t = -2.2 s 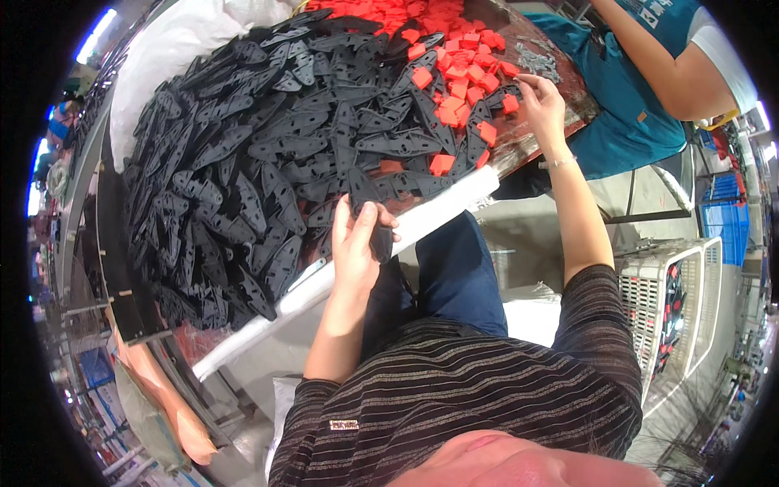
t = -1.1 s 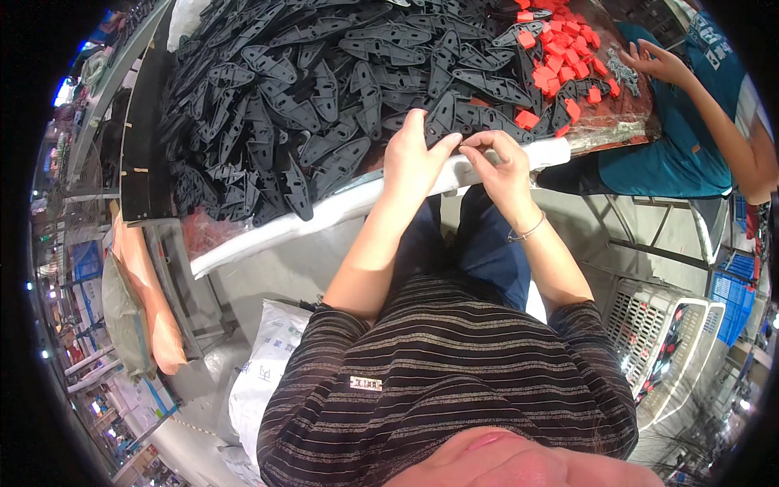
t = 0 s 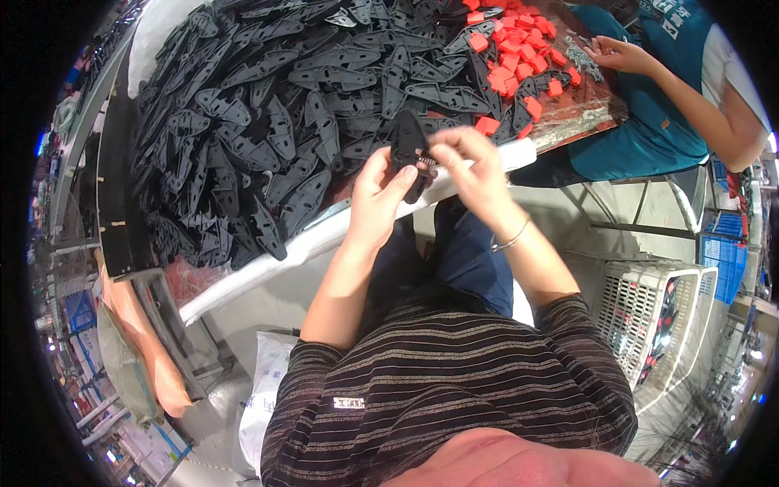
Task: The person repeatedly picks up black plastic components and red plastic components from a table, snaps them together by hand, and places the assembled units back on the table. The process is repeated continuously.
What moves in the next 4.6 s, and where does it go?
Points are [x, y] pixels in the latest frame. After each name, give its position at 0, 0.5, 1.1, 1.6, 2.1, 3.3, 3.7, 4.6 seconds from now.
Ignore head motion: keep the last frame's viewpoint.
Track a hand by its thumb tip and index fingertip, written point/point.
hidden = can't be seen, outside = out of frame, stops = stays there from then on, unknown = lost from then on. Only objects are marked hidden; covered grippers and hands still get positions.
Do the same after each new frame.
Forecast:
black plastic plate: [409, 149] [390, 149] [397, 162] [399, 171] [402, 173] [441, 176] [540, 116] [532, 105]
red plastic clip: hidden hidden [449, 152] [441, 174] [434, 180] [447, 195] [551, 114] [542, 107]
small metal spring: [427, 159] [406, 144] [414, 155] [417, 166] hidden hidden hidden hidden
left hand: [408, 166]/[410, 152] [398, 157]/[395, 142] [399, 170]/[400, 151] [405, 177]/[405, 159] [410, 180]/[417, 163] [448, 204]/[443, 174] [384, 161]/[383, 130] [384, 153]/[391, 119]
right hand: [439, 147]/[442, 138] [507, 79]/[500, 75] [452, 162]/[450, 151] [457, 179]/[439, 179] [453, 183]/[432, 181] [451, 176]/[458, 147] [552, 99]/[561, 92] [418, 166]/[423, 160]

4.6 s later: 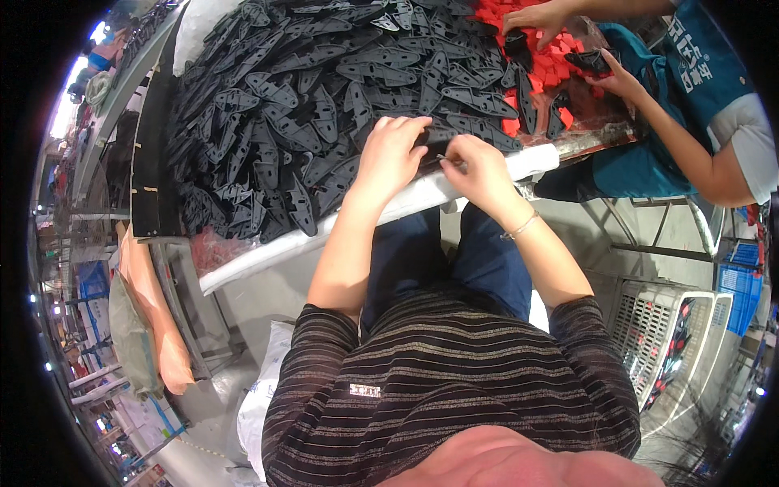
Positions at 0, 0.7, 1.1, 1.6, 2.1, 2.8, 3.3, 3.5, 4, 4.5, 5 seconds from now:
black plastic plate: [432, 144] [434, 140] [440, 147] [450, 147] [469, 168] [458, 150] [451, 157] [442, 161] [452, 168] [467, 161] [464, 163]
red plastic clip: hidden hidden hidden hidden hidden [589, 91] [488, 159] [478, 169] [471, 173] [486, 193] [476, 185]
small metal spring: [442, 158] [449, 145] [448, 161] [448, 167] [488, 167] [471, 163] [466, 160] [459, 164] hidden hidden hidden
left hand: [418, 147]/[426, 117] [422, 140]/[418, 119] [427, 143]/[422, 122] [437, 144]/[433, 125] [425, 135]/[453, 130] [462, 151]/[461, 133] [450, 149]/[452, 134] [446, 151]/[447, 136] [466, 174]/[456, 144] [489, 186]/[467, 145] [482, 190]/[458, 142]
right hand: [449, 162]/[454, 157] [456, 152]/[458, 145] [456, 158]/[458, 152] [455, 165]/[460, 160] [484, 164]/[486, 143] [589, 92]/[595, 86] [503, 169]/[503, 161] [495, 184]/[496, 175] [484, 202]/[488, 186] [487, 149]/[473, 111] [475, 149]/[469, 130]

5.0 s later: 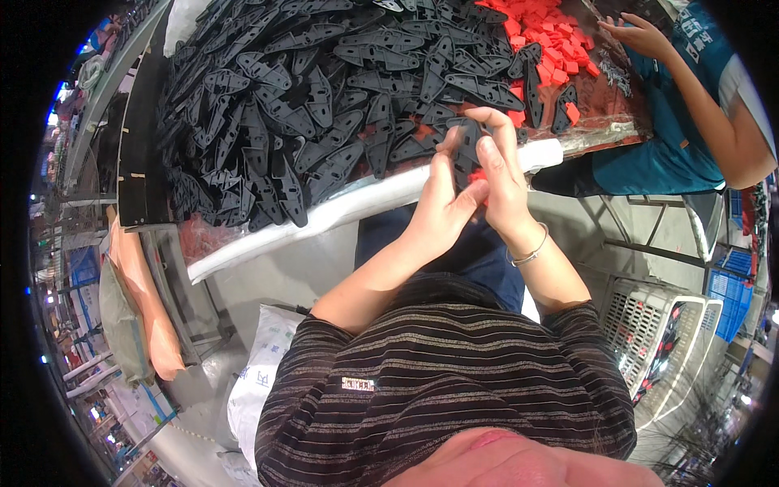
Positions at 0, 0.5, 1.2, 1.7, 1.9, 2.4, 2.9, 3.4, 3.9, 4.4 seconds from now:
black plastic plate: [466, 155] [489, 155] [569, 107] stops
red plastic clip: [477, 179] [490, 174] [581, 105] stops
black plastic plate: hidden hidden [487, 130] [465, 127] [479, 132] [469, 110] [462, 124] [474, 132] [466, 112] [467, 129]
left hand: [483, 184]/[460, 132] [487, 187]/[480, 139] [389, 138]/[373, 107] [438, 141]/[435, 111] [466, 140]/[462, 105] [469, 116]/[472, 105] [469, 138]/[472, 120] [462, 133]/[482, 116] [466, 124]/[451, 81] [460, 124]/[463, 109]
right hand: [480, 142]/[473, 121] [504, 125]/[491, 123] [581, 108]/[590, 105] [499, 143]/[492, 122] [497, 146]/[491, 127] [601, 87]/[611, 76] [612, 94]/[618, 88] [597, 96]/[600, 92] [603, 107]/[609, 97] [496, 137]/[518, 112]

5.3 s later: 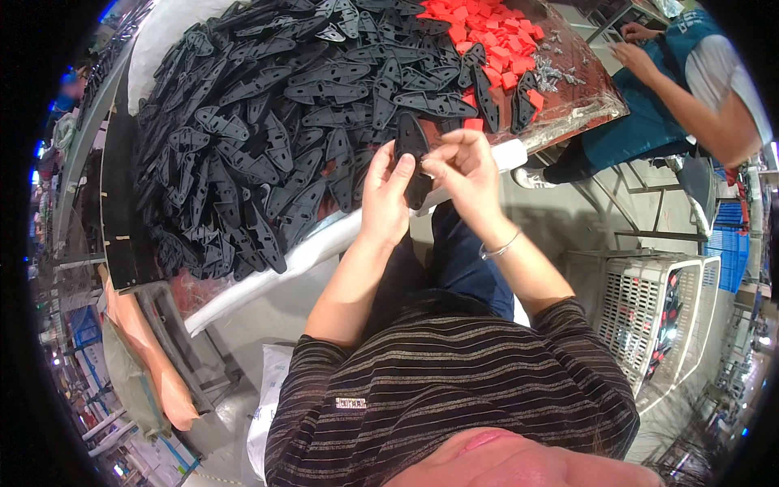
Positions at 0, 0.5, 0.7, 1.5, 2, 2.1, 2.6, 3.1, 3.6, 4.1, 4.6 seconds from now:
black plastic plate: [413, 158] [404, 144] [402, 143] [407, 160] [408, 156] [410, 160] [429, 166] [439, 157] [519, 101] stops
red plastic clip: hidden [502, 79] [477, 106] [441, 177] [430, 172] [434, 178] [444, 189] [447, 182] [530, 97] stops
small metal spring: [425, 162] [419, 147] [419, 146] [424, 168] hidden hidden hidden hidden hidden hidden hidden
left hand: [407, 155]/[408, 141] [397, 139]/[399, 131] [395, 139]/[396, 131] [406, 162]/[404, 146] [417, 167]/[412, 143] [422, 172]/[416, 145] [450, 191]/[429, 151] [444, 183]/[434, 150] [384, 164]/[369, 130] [351, 171]/[327, 140] [338, 151]/[354, 123]
right hand: [435, 155]/[449, 140] [500, 84]/[506, 74] [475, 111]/[480, 101] [443, 172]/[445, 164] [430, 170]/[440, 151] [437, 160]/[445, 128] [437, 138]/[423, 124] [444, 131]/[435, 125] [527, 108]/[536, 96] [553, 98]/[565, 92] [581, 82]/[578, 77]

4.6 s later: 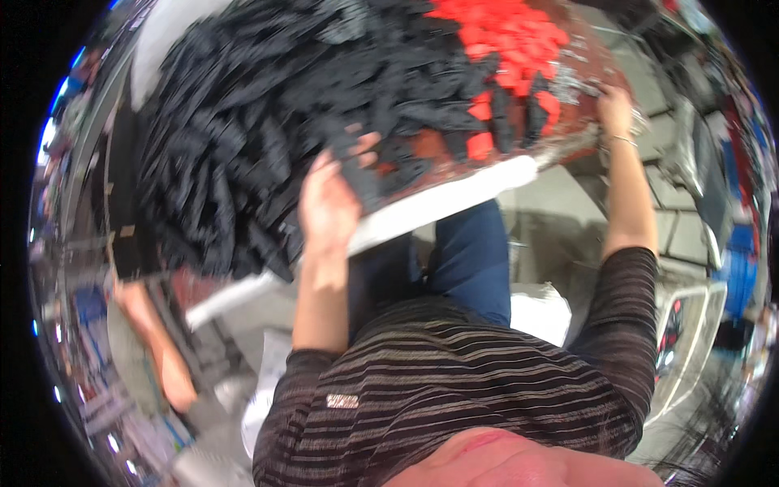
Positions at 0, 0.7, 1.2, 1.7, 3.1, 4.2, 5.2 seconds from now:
black plastic plate: [353, 164] [370, 226] [351, 240] [356, 227] [379, 179] [366, 228] [366, 210]
red plastic clip: hidden hidden hidden hidden hidden [433, 203] [415, 198]
small metal spring: hidden [407, 203] [398, 215] [395, 212] [413, 183] [407, 204] hidden
left hand: [333, 163]/[352, 131] [382, 205]/[391, 189] [373, 210]/[380, 192] [380, 210]/[384, 193] [386, 175]/[398, 159] [383, 200]/[390, 185] [390, 194]/[398, 175]
right hand: [604, 92]/[601, 86] [414, 203]/[418, 191] [406, 214]/[411, 203] [401, 220]/[405, 211] [521, 46]/[523, 24] [442, 207]/[438, 193] [419, 202]/[420, 195]

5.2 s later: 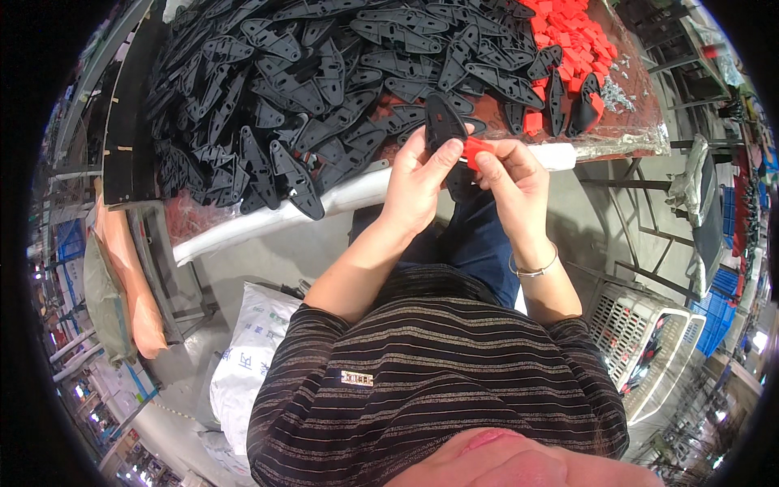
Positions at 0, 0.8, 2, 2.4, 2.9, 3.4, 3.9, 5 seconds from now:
black plastic plate: [450, 144] [487, 172] [584, 109] stops
red plastic clip: [477, 152] [493, 184] [601, 104] stops
black plastic plate: hidden hidden hidden hidden [305, 192] [311, 149] [437, 149] [445, 153]
left hand: [455, 141]/[462, 127] [498, 183]/[489, 143] [610, 355]/[603, 353] [504, 461]/[546, 481] [378, 246]/[389, 238] [302, 170]/[293, 139] [433, 151]/[441, 143] [449, 160]/[452, 139]
right hand: [480, 157]/[479, 151] [495, 133]/[488, 141] [631, 30]/[632, 27] outside [312, 201]/[308, 173] [344, 155]/[346, 143] [572, 68]/[572, 65] [475, 157]/[467, 151]

